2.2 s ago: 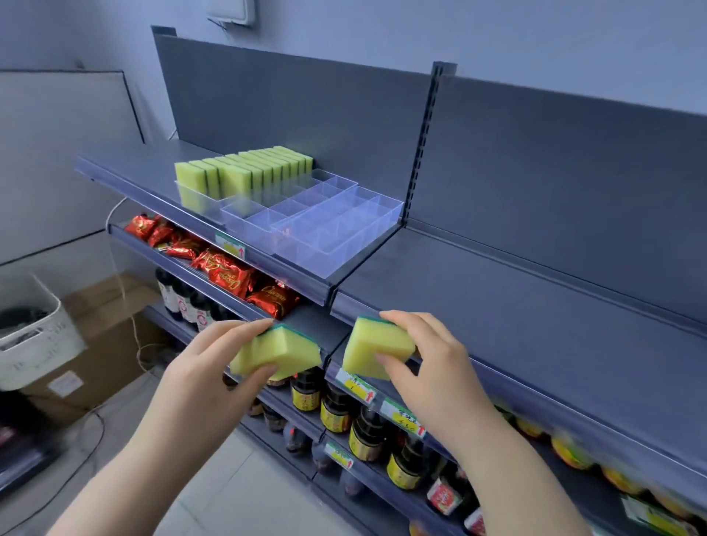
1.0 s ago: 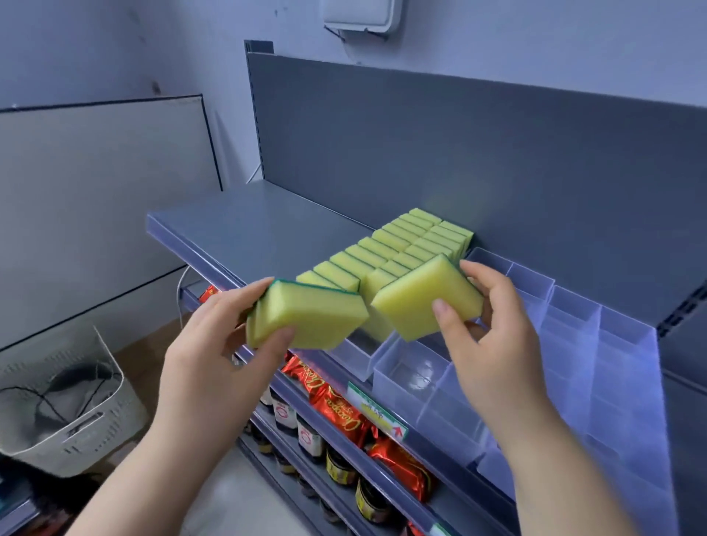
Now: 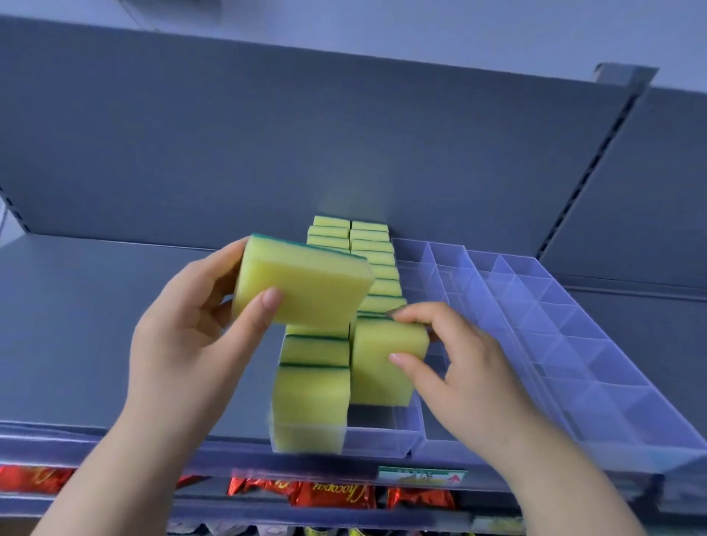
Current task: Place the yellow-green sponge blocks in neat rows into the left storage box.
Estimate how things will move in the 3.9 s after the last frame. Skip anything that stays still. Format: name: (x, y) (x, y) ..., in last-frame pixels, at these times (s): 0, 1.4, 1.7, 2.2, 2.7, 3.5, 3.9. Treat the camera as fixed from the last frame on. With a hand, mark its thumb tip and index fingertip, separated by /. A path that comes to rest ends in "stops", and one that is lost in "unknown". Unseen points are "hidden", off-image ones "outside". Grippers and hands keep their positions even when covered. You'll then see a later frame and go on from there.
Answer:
yellow-green sponge: (304, 284) (389, 351) (381, 375) (393, 385) (392, 410) (404, 439) (404, 439)
left hand: (279, 293)/(262, 244) (379, 357)/(379, 282) (380, 374)/(390, 308) (403, 378)/(409, 324) (387, 404)/(397, 367) (421, 416)/(423, 381) outside
right hand: (388, 356)/(384, 331) (455, 373)/(406, 357) (454, 378)/(401, 357) (456, 377)/(404, 352) (454, 373)/(401, 356) (462, 393)/(430, 364) outside

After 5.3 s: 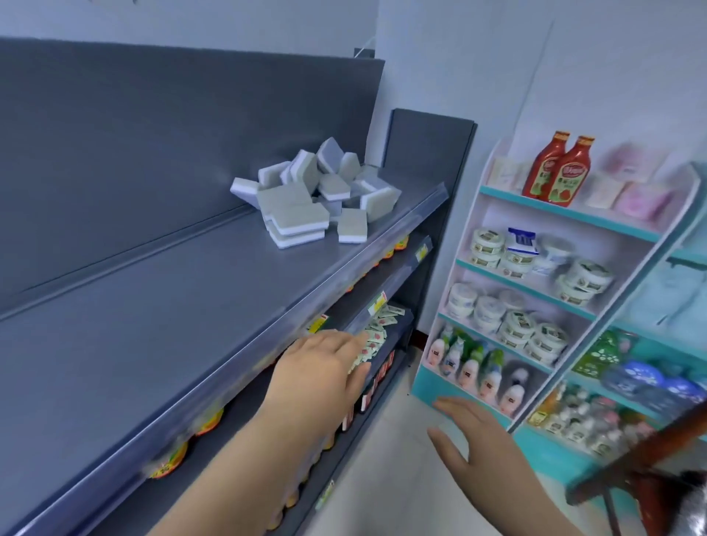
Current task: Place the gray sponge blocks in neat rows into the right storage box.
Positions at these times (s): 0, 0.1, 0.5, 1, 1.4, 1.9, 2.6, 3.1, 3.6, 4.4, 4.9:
gray sponge: (352, 225) (352, 225) (352, 225) (352, 225) (356, 209) (387, 186) (414, 314) outside hidden hidden hidden
gray sponge: (379, 203) (379, 203) (379, 203) (379, 203) (372, 205) (412, 166) (411, 253) outside outside hidden hidden
left hand: (364, 365)/(364, 351) (377, 338)/(376, 328) (394, 240)/(387, 241) (370, 230)/(355, 227) (364, 206)/(352, 180) (413, 196)/(395, 155) (438, 297)/(427, 282) unknown
right hand: (426, 425)/(424, 392) (438, 389)/(435, 362) (434, 256)/(424, 245) (386, 201)/(377, 187) (377, 213)/(369, 191) (410, 177)/(415, 164) (412, 268)/(409, 233) outside unknown

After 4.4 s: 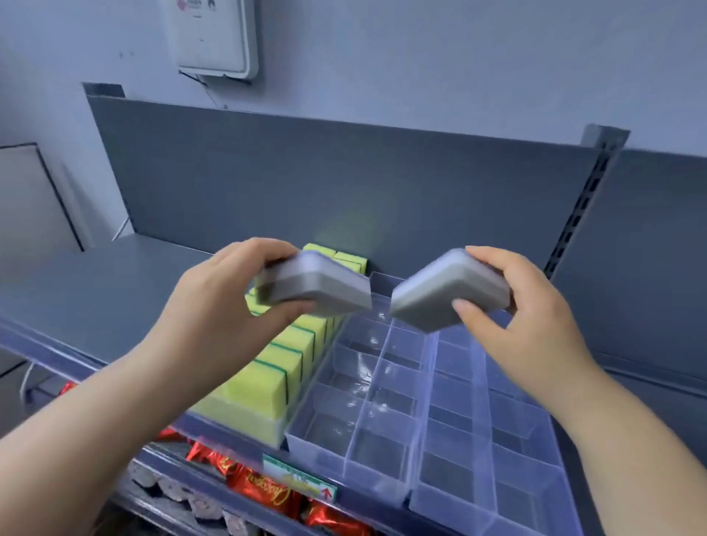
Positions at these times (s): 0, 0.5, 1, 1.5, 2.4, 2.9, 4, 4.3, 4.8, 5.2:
gray sponge: (315, 284) (392, 259) (398, 281) (396, 291) stops
gray sponge: (447, 291) (436, 252) (428, 242) (424, 266) (419, 286) (419, 285) (419, 270) (426, 272) (419, 289) (420, 288)
left hand: (306, 311)/(294, 262) (367, 243)/(378, 223) (381, 266)/(384, 253) (383, 281)/(390, 269) (387, 280)/(396, 263) (385, 274)/(398, 252) (380, 272)/(392, 257) (379, 271)/(391, 258) stops
right hand: (456, 302)/(463, 251) (444, 255)/(451, 218) (437, 241)/(443, 209) (431, 262)/(427, 236) (423, 280)/(417, 259) (424, 278)/(421, 255) (417, 259)/(433, 225) (430, 267)/(432, 245) (422, 292)/(422, 271) (420, 287)/(420, 264)

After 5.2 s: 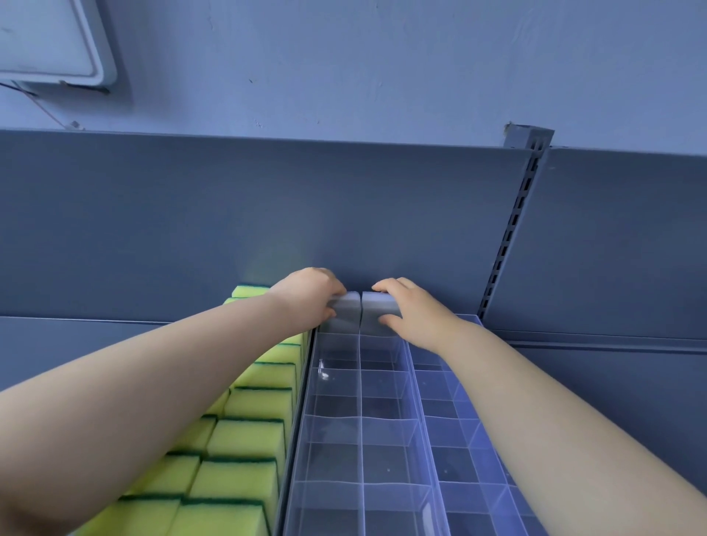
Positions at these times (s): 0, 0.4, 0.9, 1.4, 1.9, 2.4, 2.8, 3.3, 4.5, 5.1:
left hand: (334, 307)/(343, 290) (334, 304)/(341, 289) (332, 302)/(346, 287) (370, 371)/(378, 353) outside outside unknown
right hand: (380, 314)/(374, 286) (383, 312)/(376, 289) (395, 318)/(389, 282) (420, 368)/(407, 338) outside outside unknown

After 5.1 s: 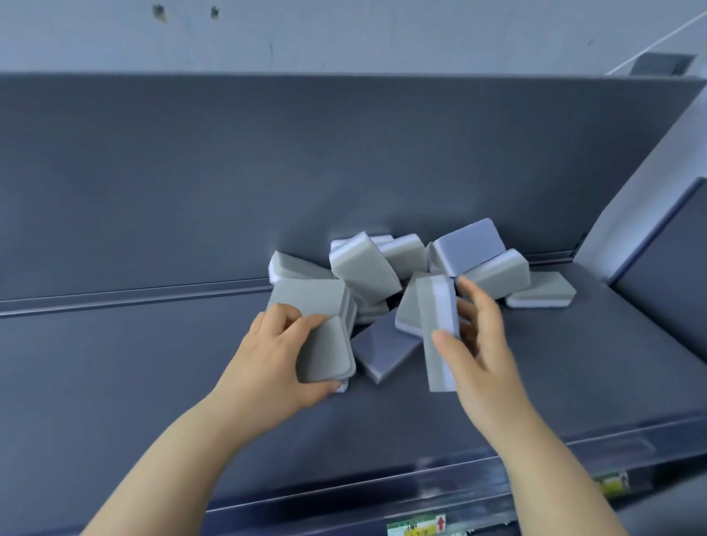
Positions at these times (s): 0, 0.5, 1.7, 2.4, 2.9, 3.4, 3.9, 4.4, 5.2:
gray sponge: (324, 349) (255, 351) (9, 453) outside hidden hidden outside outside outside
gray sponge: (439, 333) (337, 370) (114, 442) outside hidden hidden outside outside outside
left hand: (342, 389)/(328, 317) (262, 358)/(230, 287) outside outside unknown
right hand: (432, 326)/(453, 278) (324, 371)/(339, 294) (154, 407)/(107, 375) outside unknown

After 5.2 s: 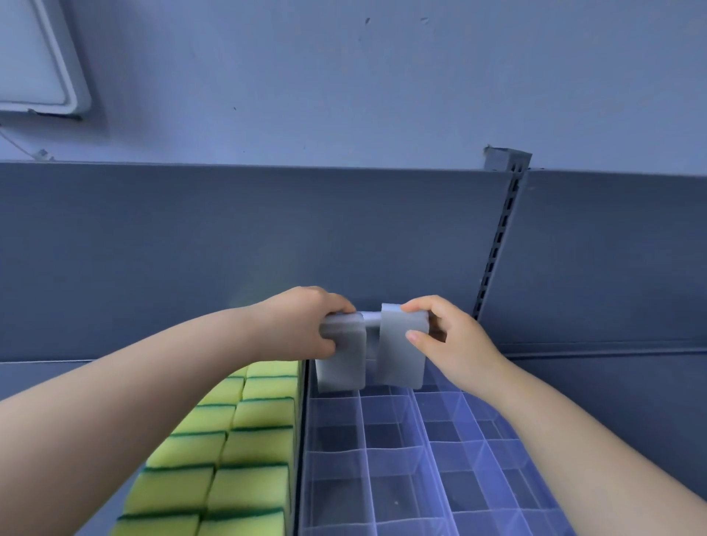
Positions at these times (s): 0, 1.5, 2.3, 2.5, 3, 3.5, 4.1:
gray sponge: (341, 353) (337, 364) stops
gray sponge: (402, 346) (399, 348) (396, 353) (395, 353) (386, 354) (381, 366) (381, 366)
left hand: (330, 339)/(358, 314) (330, 352)/(345, 335) (335, 362)/(327, 349) (334, 364)/(326, 351) (341, 358)/(348, 334) stops
right hand: (407, 331)/(399, 312) (404, 333)/(396, 317) (400, 341)/(392, 325) (399, 341)/(390, 325) (397, 342)/(389, 326) (386, 364)/(381, 348) (386, 363)/(384, 338)

